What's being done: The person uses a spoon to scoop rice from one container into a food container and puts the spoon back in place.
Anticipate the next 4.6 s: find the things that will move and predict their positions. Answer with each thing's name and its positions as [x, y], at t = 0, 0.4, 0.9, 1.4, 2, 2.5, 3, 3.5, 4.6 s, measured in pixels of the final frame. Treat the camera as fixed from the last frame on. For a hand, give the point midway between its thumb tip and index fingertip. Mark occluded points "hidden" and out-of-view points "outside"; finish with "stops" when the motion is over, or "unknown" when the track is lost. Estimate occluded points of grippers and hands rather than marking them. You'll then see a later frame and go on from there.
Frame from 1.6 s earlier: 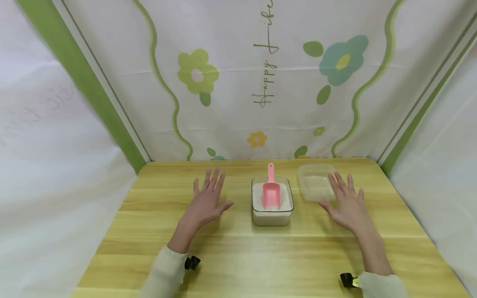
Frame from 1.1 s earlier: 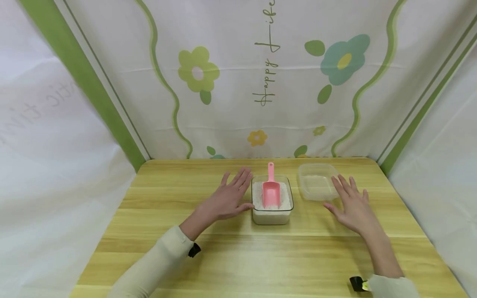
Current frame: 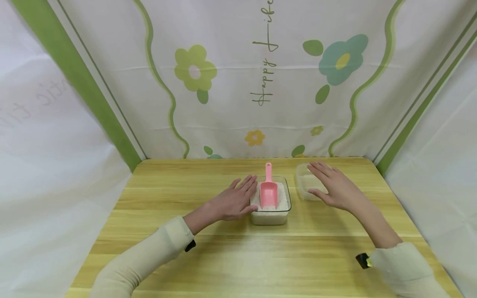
pink plastic scoop: [269, 189] [269, 189] [269, 189] [268, 188] [274, 191] [276, 185] [275, 179] [273, 181] [279, 189]
right hand: [310, 180] [287, 172] [268, 168] [264, 172] [280, 175] [286, 176] [286, 173] [280, 174] [290, 188]

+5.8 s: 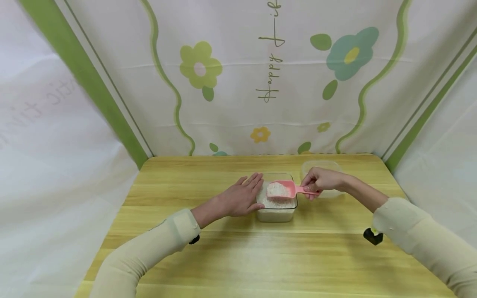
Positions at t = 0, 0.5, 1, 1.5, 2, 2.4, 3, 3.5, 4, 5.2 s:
pink plastic scoop: [288, 190] [290, 186] [292, 182] [297, 183] [306, 181] [313, 181] [325, 178] [331, 181] [332, 181] [335, 182]
right hand: [306, 194] [306, 192] [309, 188] [314, 190] [322, 189] [329, 189] [342, 187] [347, 187] [350, 188] [353, 186]

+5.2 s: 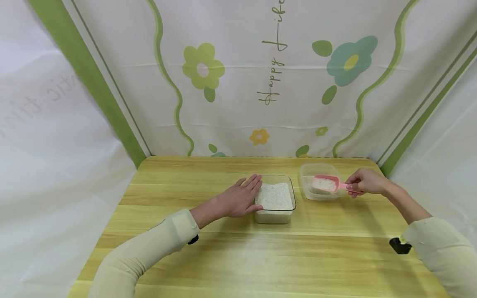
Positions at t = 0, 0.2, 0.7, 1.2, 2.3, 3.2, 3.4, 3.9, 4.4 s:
pink plastic scoop: [332, 185] [332, 185] [332, 185] [331, 185] [329, 184] [328, 183] [329, 180] [327, 177] [309, 178]
right hand: [349, 189] [349, 188] [348, 188] [348, 188] [345, 187] [346, 186] [349, 183] [346, 181] [329, 182]

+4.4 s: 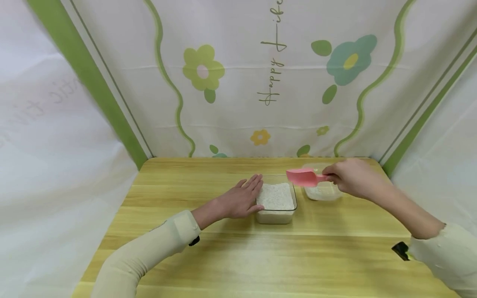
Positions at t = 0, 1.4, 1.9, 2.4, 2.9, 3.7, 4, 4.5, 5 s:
pink plastic scoop: [309, 178] [280, 185] [281, 189] [285, 194] [288, 197] [287, 197] [288, 195] [290, 192] [293, 190]
right hand: [329, 182] [291, 182] [291, 186] [296, 196] [301, 202] [303, 203] [304, 202] [305, 199] [309, 199]

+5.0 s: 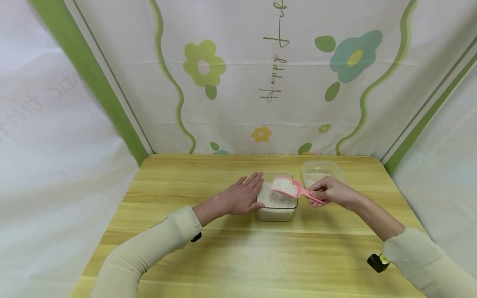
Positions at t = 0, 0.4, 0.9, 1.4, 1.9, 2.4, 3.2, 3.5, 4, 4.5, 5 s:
pink plastic scoop: [294, 189] [302, 187] [313, 183] [326, 179] [334, 177] [336, 175] [336, 175] [334, 173] [336, 173] stops
right hand: [311, 197] [318, 196] [330, 192] [342, 188] [351, 185] [352, 183] [350, 182] [348, 179] [350, 179] [354, 183] [351, 182]

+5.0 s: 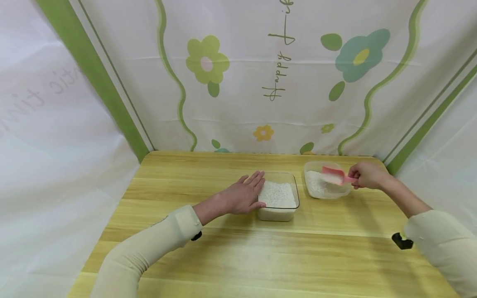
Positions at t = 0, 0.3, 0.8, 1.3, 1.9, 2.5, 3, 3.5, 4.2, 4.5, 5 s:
pink plastic scoop: [340, 176] [338, 176] [339, 178] [344, 173] [332, 166] [309, 168] [289, 175] [279, 178] [283, 190] [288, 192] [290, 197]
right hand: [354, 183] [352, 184] [357, 181] [360, 178] [356, 173] [335, 165] [308, 169] [292, 172] [289, 182] [302, 188] [309, 200]

